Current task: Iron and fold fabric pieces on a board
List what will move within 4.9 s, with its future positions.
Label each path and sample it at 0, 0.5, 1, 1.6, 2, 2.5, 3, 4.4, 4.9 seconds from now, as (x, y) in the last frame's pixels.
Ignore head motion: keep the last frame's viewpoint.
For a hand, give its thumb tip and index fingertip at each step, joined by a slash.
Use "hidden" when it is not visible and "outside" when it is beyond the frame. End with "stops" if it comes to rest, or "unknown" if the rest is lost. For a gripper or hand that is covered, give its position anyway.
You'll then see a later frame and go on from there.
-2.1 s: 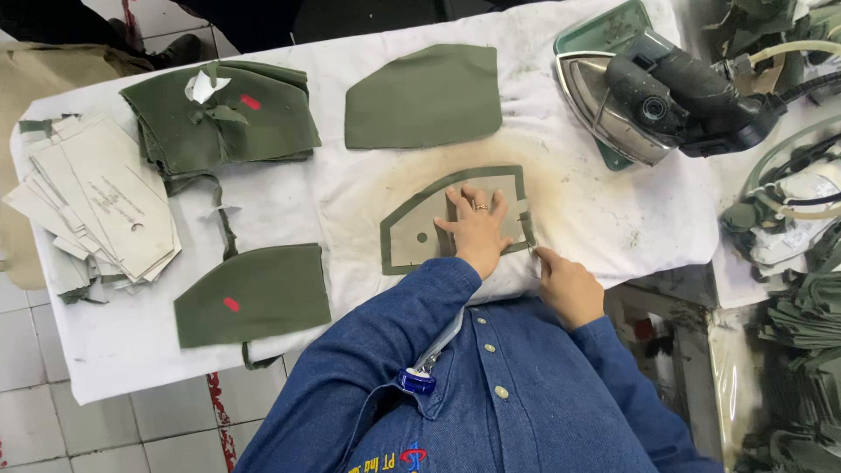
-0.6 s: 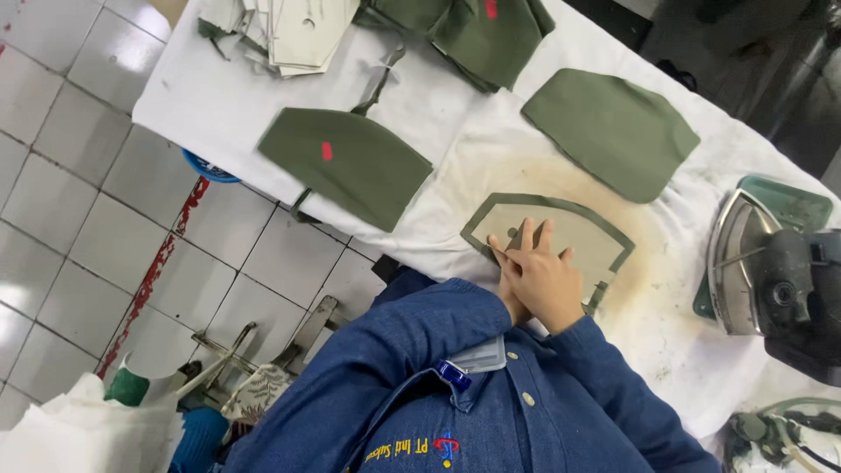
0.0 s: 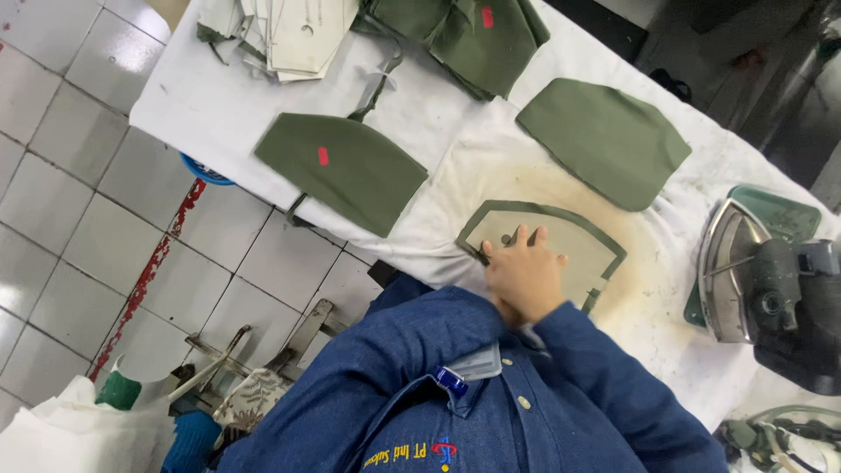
black steam iron: (775, 292) (775, 292) (775, 292) (775, 292) (775, 292) (775, 292) (769, 290) (618, 257) (599, 242)
green fabric piece with red sticker: (552, 210) (552, 210) (552, 210) (552, 210) (552, 210) (521, 211) (531, 210) (529, 295) (527, 294)
red-handled pointed tool: hidden hidden (668, 391) (699, 398) (676, 435) stops
left hand: (543, 280)/(536, 257) (565, 253)/(521, 262) (538, 286)/(563, 261) (542, 271)/(562, 258) (541, 261)/(560, 251) (594, 246)/(602, 236) (578, 250)/(595, 237) (557, 215)/(555, 205) (523, 224)/(533, 224)
right hand: (486, 265)/(492, 243) (468, 260)/(481, 227) (669, 388)/(668, 378) (693, 417)/(691, 411) (671, 319)/(700, 305) (598, 259)/(600, 245) (793, 287)/(825, 292) (629, 240)/(667, 245) (592, 225)/(635, 229)

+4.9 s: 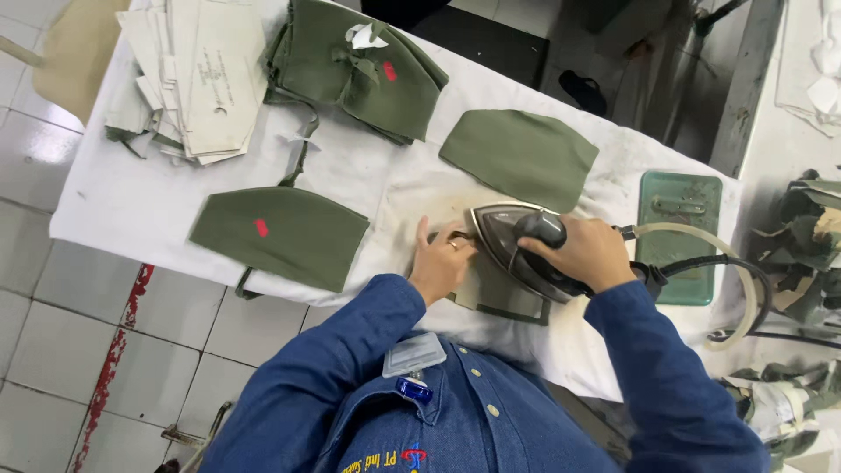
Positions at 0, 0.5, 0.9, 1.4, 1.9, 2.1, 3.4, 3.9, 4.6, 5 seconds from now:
black steam iron: (536, 250) (531, 249) (532, 251) (564, 272) (564, 269) (566, 269) (530, 256) (502, 249) (504, 254) (509, 254)
green fabric piece with red sticker: (489, 309) (471, 232) (471, 232) (471, 232) (471, 232) (471, 232) (464, 238) (490, 309) (444, 242) (497, 315)
left hand: (464, 251)/(472, 249) (359, 260)/(367, 248) (462, 301)/(466, 299) (469, 287)/(464, 293) (471, 293)/(465, 292) (469, 297)/(461, 295) (460, 245)/(457, 235) (444, 265)/(446, 258) (427, 242)/(423, 251) (441, 269)/(439, 260)
right hand: (520, 242)/(559, 236) (537, 249)/(560, 229) (540, 247)/(560, 227) (569, 268)/(588, 251) (576, 269)/(590, 253) (574, 269)/(590, 254) (540, 248)/(559, 232) (507, 241)/(524, 220) stops

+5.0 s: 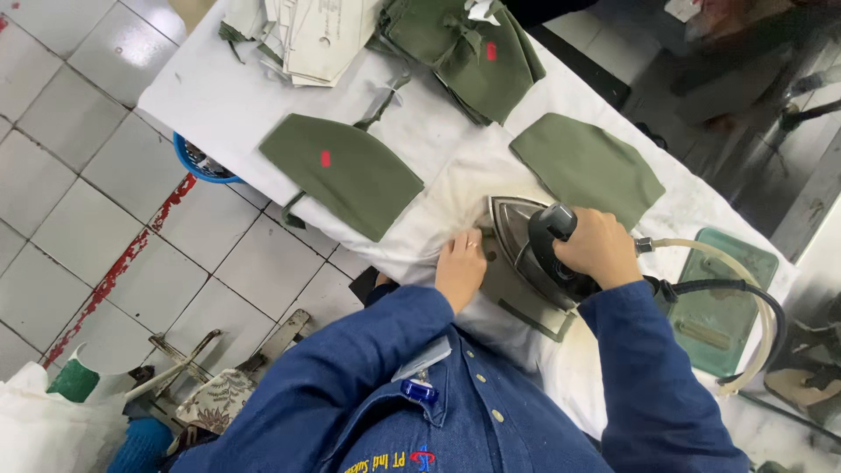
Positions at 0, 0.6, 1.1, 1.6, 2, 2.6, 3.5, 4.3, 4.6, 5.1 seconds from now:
black steam iron: (552, 250) (515, 251) (515, 255) (518, 255) (519, 253) (571, 338) (708, 322) stops
beige cardboard template: (510, 289) (510, 289) (510, 289) (510, 289) (510, 289) (510, 289) (510, 289) (489, 277) (515, 279) (515, 279)
green fabric piece with red sticker: (515, 313) (524, 316) (524, 316) (524, 316) (524, 316) (524, 316) (525, 241) (448, 163) (326, 137) (346, 184)
left hand: (476, 250)/(478, 241) (441, 284)/(453, 274) (382, 237)/(393, 228) (393, 232)/(405, 225) (395, 233)/(407, 227) (436, 235)/(449, 232) (469, 270)/(463, 206) (450, 278)/(453, 260) (284, 208)/(295, 208) (291, 113)/(295, 101)
right hand: (554, 241)/(569, 227) (484, 254)/(510, 238) (512, 260)/(510, 250) (511, 252)/(512, 240) (513, 246)/(511, 241) (587, 311)/(595, 306) (601, 255)/(619, 235) (452, 137)/(443, 112) (404, 142)/(381, 133) (393, 217)/(402, 227)

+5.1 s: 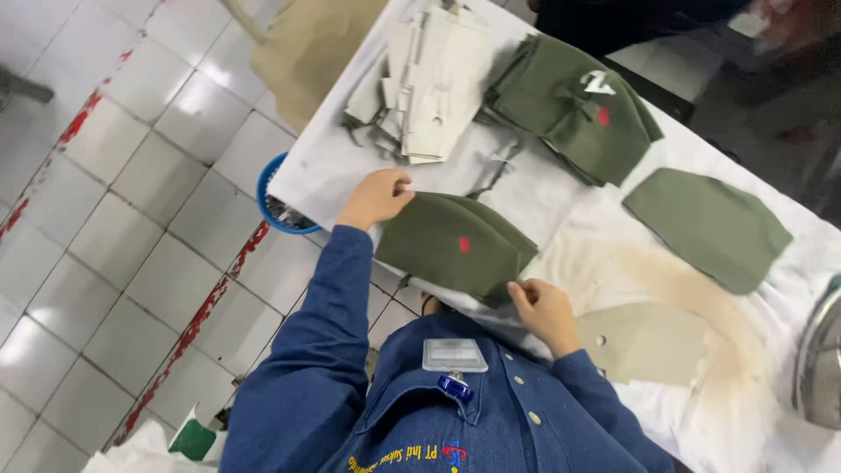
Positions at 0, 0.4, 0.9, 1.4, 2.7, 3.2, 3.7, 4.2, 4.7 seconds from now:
beige cardboard template: (641, 344) (641, 344) (641, 344) (642, 321) (529, 236) (529, 236) (529, 236) (532, 234) (660, 314)
green fabric piece with red sticker: (449, 247) (450, 239) (469, 246) (460, 236) stops
plain green fabric piece: (710, 226) (710, 226) (710, 226) (736, 218) (663, 328) (641, 322) (629, 319) (626, 315) (643, 279)
left hand: (408, 193)/(408, 179) (421, 177)/(419, 157) (489, 195)/(485, 173) (626, 301)/(622, 288) (588, 286)/(578, 293) (584, 294)/(574, 291) (580, 295)/(572, 294) (576, 284)/(576, 245) (654, 339)/(680, 327)
right hand: (510, 284)/(515, 291) (507, 291)/(507, 302) (728, 285)/(731, 282) (781, 247)/outside (620, 335)/(607, 308) (726, 407)/(720, 386) (712, 399)/(704, 397) (711, 394)/(713, 363) (764, 399)/(760, 391)

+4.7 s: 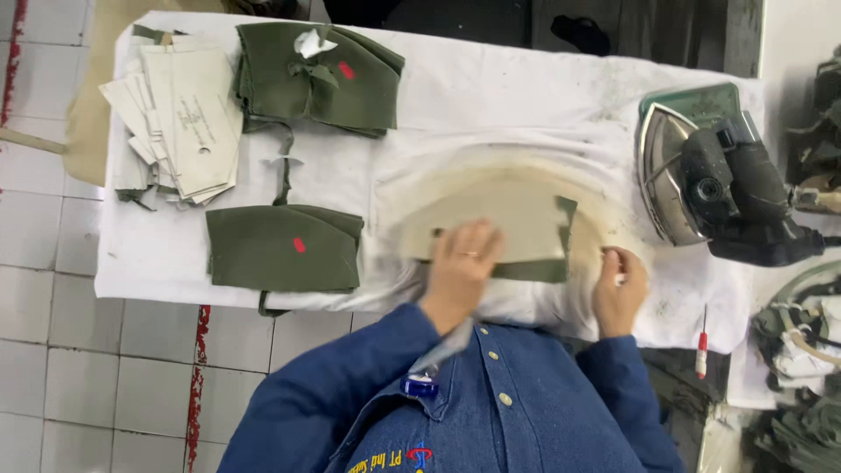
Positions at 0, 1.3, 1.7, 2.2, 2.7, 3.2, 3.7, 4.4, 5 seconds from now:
red-handled pointed tool: (702, 346) (702, 346) (702, 346) (702, 346) (702, 346) (639, 310) (576, 274) (574, 285) (573, 294)
left hand: (481, 254)/(492, 234) (483, 273)/(495, 260) (479, 279)/(491, 266) (477, 276)/(490, 266) (482, 278)/(495, 256) (523, 253)/(526, 220) (539, 265)/(547, 218) (527, 249)/(544, 218) (540, 265)/(547, 219)
right hand: (607, 256)/(604, 249) (554, 255)/(570, 240) (554, 255)/(576, 240) (555, 253)/(570, 239) (555, 256)/(570, 241) (695, 317)/(713, 309) (580, 279)/(576, 263) (547, 247)/(545, 260) (577, 299)/(570, 286)

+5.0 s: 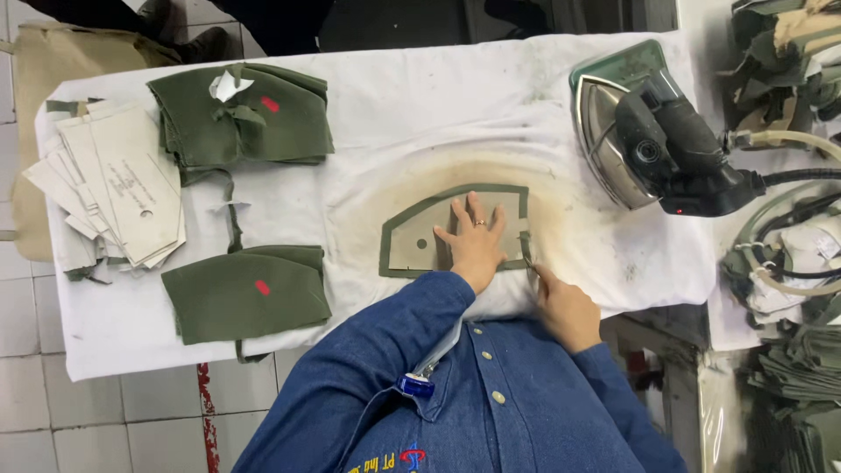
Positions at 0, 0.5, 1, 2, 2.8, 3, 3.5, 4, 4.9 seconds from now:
plain green fabric piece: (453, 192) (453, 192) (453, 192) (453, 192) (453, 192) (453, 192) (453, 192) (453, 192) (441, 203)
red-handled pointed tool: (537, 280) (532, 266) hidden hidden hidden hidden (680, 257) (686, 291) (686, 291)
left hand: (501, 257)/(498, 211) (501, 257)/(498, 210) (501, 258)/(497, 212) (475, 258)/(478, 229) (466, 267)/(465, 238) (462, 269)/(468, 253) (450, 276)/(464, 250) (456, 257)/(460, 240) (482, 214)/(491, 196)
right hand: (540, 285)/(534, 272) (538, 273)/(536, 272) (531, 269)/(535, 266) (411, 283)/(414, 276) (429, 278)/(422, 255) (533, 254)/(525, 243) (678, 274)/(679, 267) (554, 217)/(567, 181) (577, 178)/(588, 156)

